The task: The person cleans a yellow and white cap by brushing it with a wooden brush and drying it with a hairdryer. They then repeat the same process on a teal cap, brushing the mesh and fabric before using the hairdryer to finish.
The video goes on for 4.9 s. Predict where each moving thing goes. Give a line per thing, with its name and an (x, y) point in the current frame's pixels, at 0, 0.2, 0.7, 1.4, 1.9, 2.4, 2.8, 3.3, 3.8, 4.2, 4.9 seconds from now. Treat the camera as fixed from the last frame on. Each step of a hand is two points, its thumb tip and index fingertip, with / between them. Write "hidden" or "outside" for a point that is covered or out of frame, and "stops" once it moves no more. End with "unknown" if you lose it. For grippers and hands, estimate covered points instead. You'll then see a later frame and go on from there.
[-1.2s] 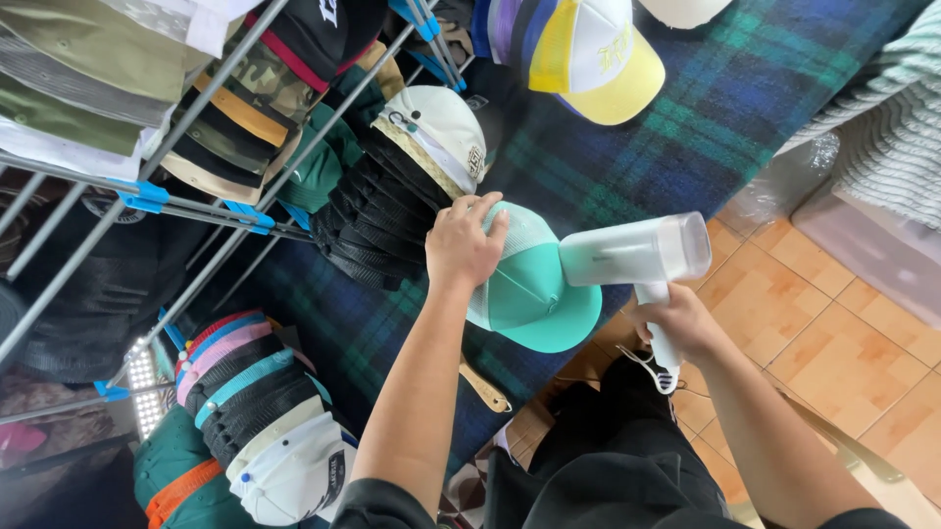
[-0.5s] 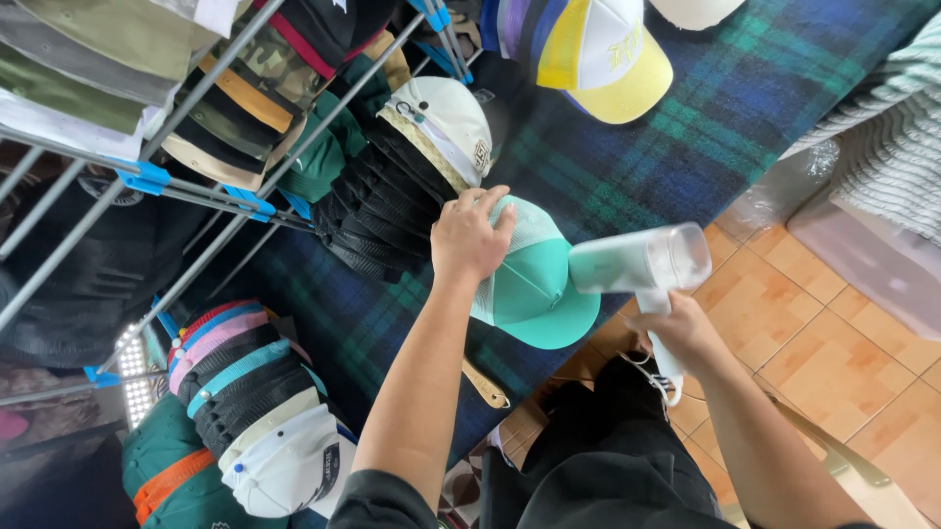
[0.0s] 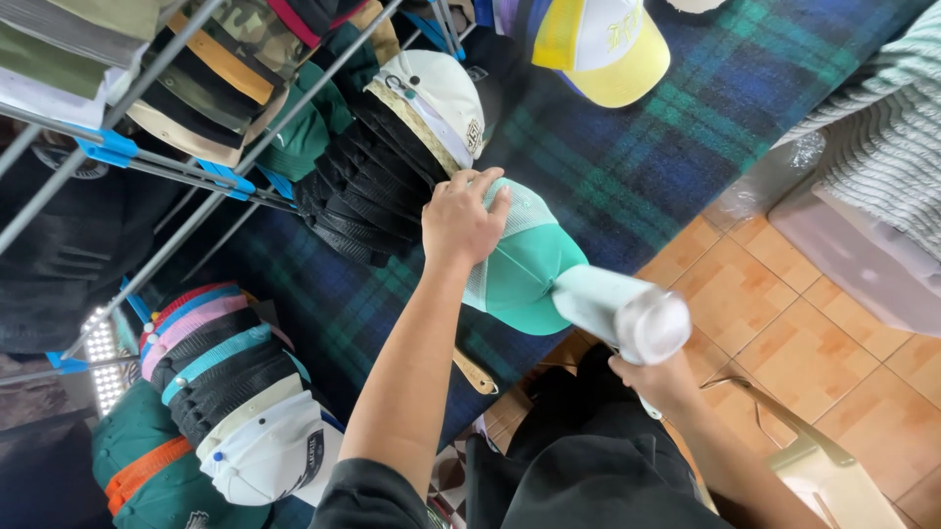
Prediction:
white hairdryer: (623, 316) (574, 354) (505, 373) (641, 281) (622, 278) (630, 267) (627, 264) (583, 253) (571, 264) (552, 369) (618, 348)
right hand: (616, 358)/(626, 376) (581, 392)/(579, 358) (547, 397)/(538, 373) (603, 327)/(611, 337) (588, 332)/(592, 316) (606, 322)/(607, 321) (611, 329)/(627, 338) (601, 298)/(620, 279) (594, 310)/(619, 297) (582, 372)/(576, 354) (638, 375)/(641, 352)

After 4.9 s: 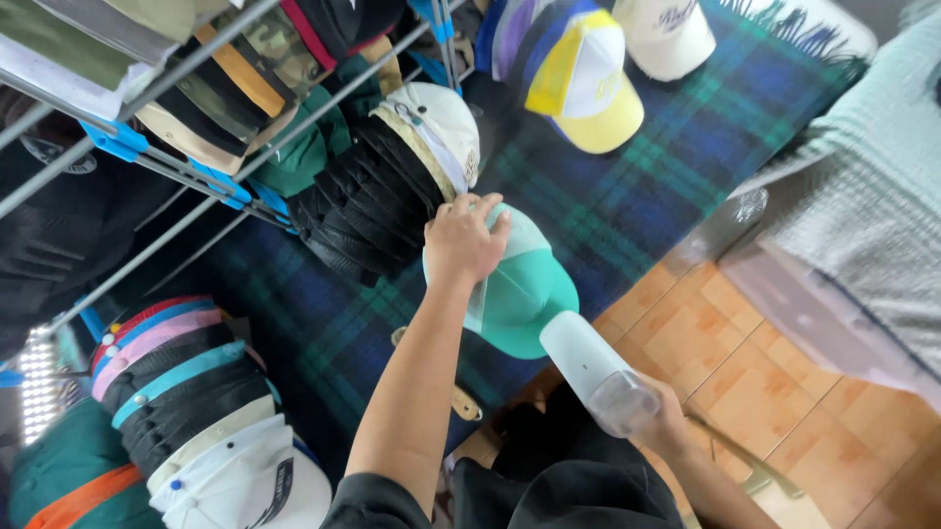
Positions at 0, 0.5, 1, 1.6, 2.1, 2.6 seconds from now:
white hairdryer: (598, 373) (634, 245) (548, 196) stops
teal mesh cap: (513, 282) (509, 284) (502, 277) (503, 279) (533, 294) (607, 354)
left hand: (505, 213)/(497, 197) (497, 215)/(486, 200) (462, 329)/(448, 313) (476, 329)/(441, 313) (483, 339)/(450, 304) (530, 376)/(530, 367)
right hand: (618, 399)/(619, 377) (630, 277)/(635, 279) (548, 214)/(560, 232) (547, 238)/(521, 212) (589, 235)/(565, 215) (660, 290)/(635, 281)

